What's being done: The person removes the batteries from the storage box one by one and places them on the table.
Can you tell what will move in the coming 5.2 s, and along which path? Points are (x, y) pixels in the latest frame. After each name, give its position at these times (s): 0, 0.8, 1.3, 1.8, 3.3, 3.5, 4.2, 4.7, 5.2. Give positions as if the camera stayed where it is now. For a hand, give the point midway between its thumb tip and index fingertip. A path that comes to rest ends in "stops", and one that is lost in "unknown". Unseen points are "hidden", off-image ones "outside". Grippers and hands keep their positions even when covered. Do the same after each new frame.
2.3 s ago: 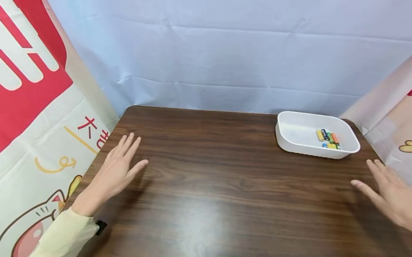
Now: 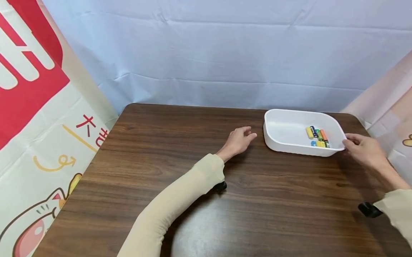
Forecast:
white plastic storage box: (305, 133) (288, 139) (280, 145) (274, 153) (253, 170) stops
left hand: (258, 130) (250, 130) (246, 134) (240, 142) (217, 161) (214, 162) (227, 153) (254, 160) (264, 165)
right hand: (348, 138) (330, 145) (322, 151) (316, 158) (297, 176) (295, 176) (296, 173) (295, 176) (295, 177)

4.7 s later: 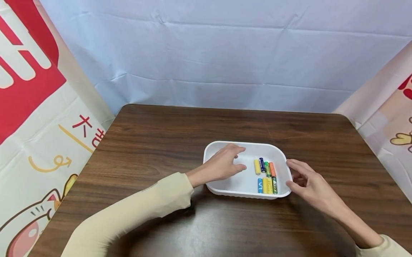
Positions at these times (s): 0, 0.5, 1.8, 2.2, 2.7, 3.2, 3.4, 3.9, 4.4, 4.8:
yellow battery: (257, 166) (257, 166) (257, 166) (249, 151) (224, 140) (195, 140) (186, 145) (179, 151) (175, 152) (176, 153)
left hand: (250, 158) (260, 163) (260, 168) (255, 153) (231, 143) (201, 143) (192, 146) (185, 152) (181, 153) (181, 154)

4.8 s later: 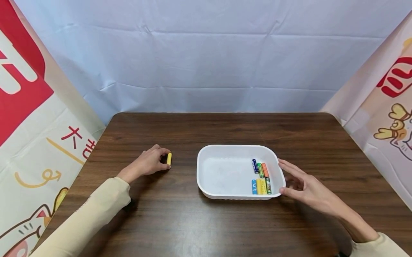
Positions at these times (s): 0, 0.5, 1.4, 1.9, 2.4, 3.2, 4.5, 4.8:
light blue battery: (254, 186) (254, 186) (254, 186) (254, 186) (254, 186) (255, 186) (223, 156) (193, 144)
left hand: (175, 159) (175, 159) (195, 147) (236, 165) (256, 180) (260, 186) (228, 158) (198, 146)

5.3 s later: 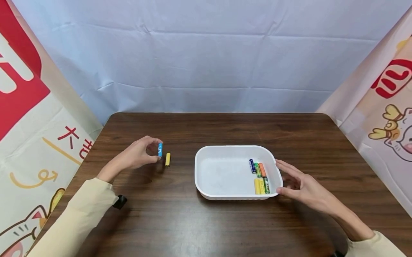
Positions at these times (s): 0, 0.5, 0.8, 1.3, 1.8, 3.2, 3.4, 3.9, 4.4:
light blue battery: (160, 151) (161, 159) stops
left hand: (166, 151) (166, 159) (166, 159) (167, 158) (165, 156) (241, 158) (248, 160) (258, 162) (257, 165)

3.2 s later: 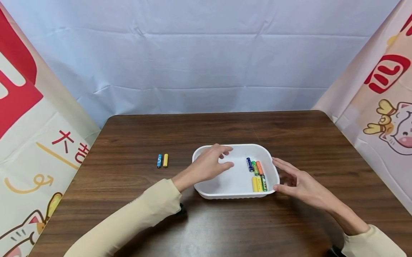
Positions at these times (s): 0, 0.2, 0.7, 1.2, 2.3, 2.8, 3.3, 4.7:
dark blue battery: (250, 164) (250, 164) (250, 164) (249, 163) (249, 163) (249, 152) (220, 136) (153, 160)
left hand: (238, 157) (245, 158) (255, 160) (255, 164) (254, 165) (254, 154) (227, 138) (158, 159)

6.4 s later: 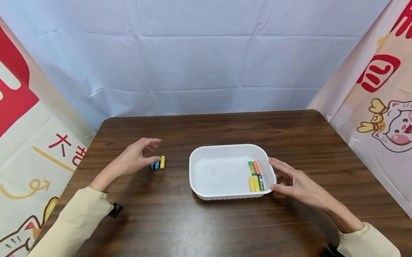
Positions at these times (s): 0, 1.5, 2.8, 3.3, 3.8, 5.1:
yellow battery: (252, 184) (252, 184) (252, 184) (249, 176) (230, 153) (145, 161)
left hand: (166, 150) (250, 177) (256, 184) (254, 177) (234, 156) (150, 160)

